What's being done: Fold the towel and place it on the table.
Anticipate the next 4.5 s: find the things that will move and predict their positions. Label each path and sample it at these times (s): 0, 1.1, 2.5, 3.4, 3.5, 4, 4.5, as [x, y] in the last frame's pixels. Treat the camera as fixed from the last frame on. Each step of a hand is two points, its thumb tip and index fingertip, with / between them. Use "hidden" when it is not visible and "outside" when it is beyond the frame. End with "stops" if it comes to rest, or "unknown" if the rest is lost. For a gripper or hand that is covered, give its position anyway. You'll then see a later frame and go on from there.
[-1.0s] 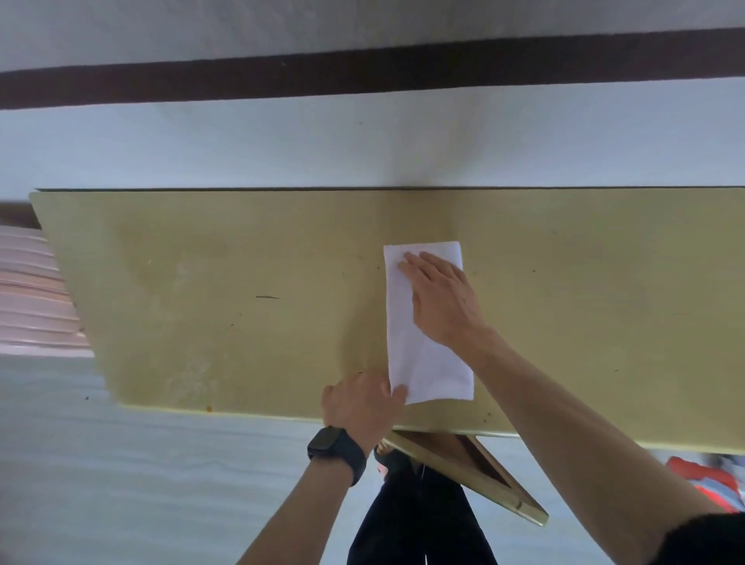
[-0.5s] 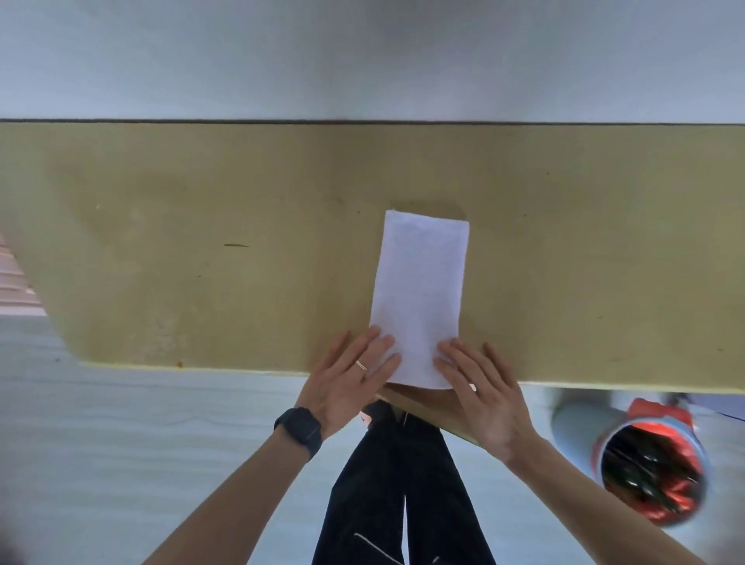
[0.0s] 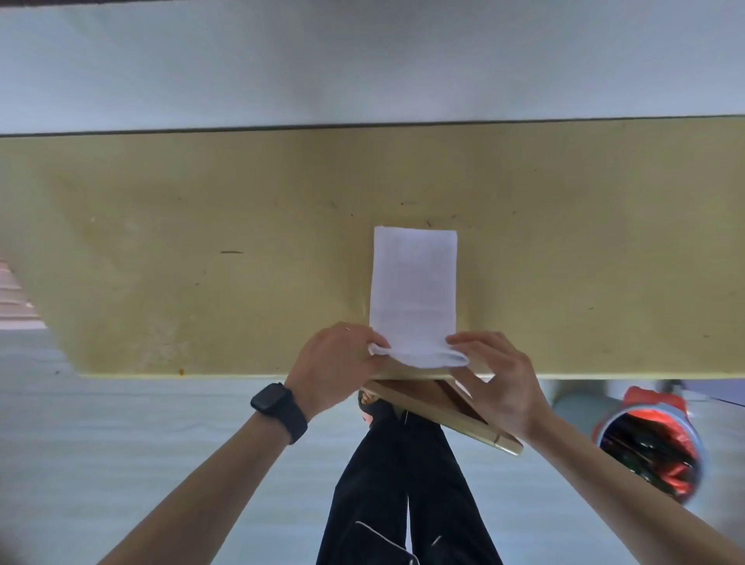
white towel: [414, 298] [413, 268] [429, 272] hidden hidden hidden hidden
left hand: [384, 348]/[385, 343] [385, 226]/[372, 246] [403, 257]/[379, 257] unknown
right hand: [449, 359]/[447, 354] [458, 234]/[458, 250] [448, 254]/[472, 254] unknown

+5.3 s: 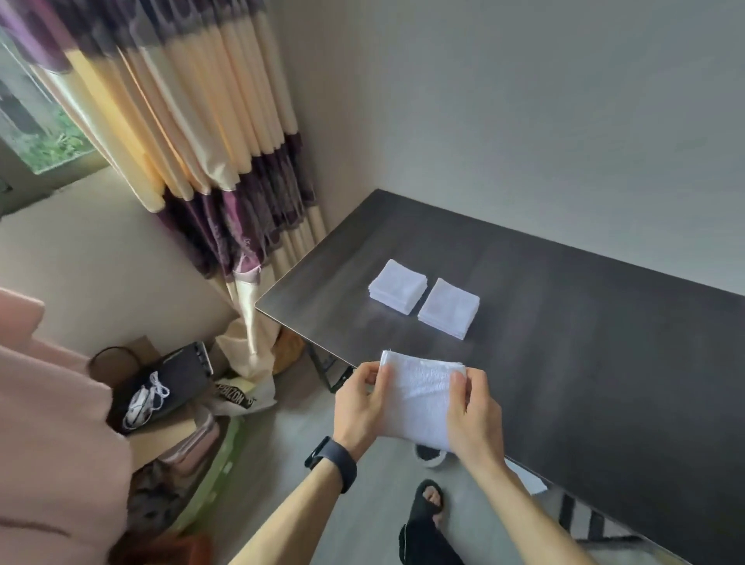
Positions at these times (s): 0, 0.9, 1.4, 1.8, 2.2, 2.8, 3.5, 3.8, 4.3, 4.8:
white towel: [420, 398] [396, 278] [396, 275] [395, 281] [397, 271] [400, 282] [401, 289] [399, 278] [395, 216] [401, 196]
stack of folded white towels: [449, 308] [449, 308] [449, 308] [449, 308] [445, 307] [448, 318] [446, 319] [444, 309] [432, 237] [433, 211]
left hand: [387, 365]/[393, 377] [387, 256]/[387, 264] [388, 259]/[384, 258] [392, 282]/[393, 265] [389, 268]/[386, 249] [387, 276]/[390, 270] [386, 307]/[400, 288] [385, 295]/[399, 277] [387, 230]/[396, 214] [393, 208]/[403, 194]
right hand: [459, 375]/[456, 390] [423, 270]/[425, 279] [417, 266]/[430, 274] [400, 283]/[415, 277] [432, 283]/[456, 281] [451, 313]/[466, 309] [431, 330]/[446, 310] [434, 321]/[443, 299] [422, 247]/[429, 228] [426, 218]/[431, 203]

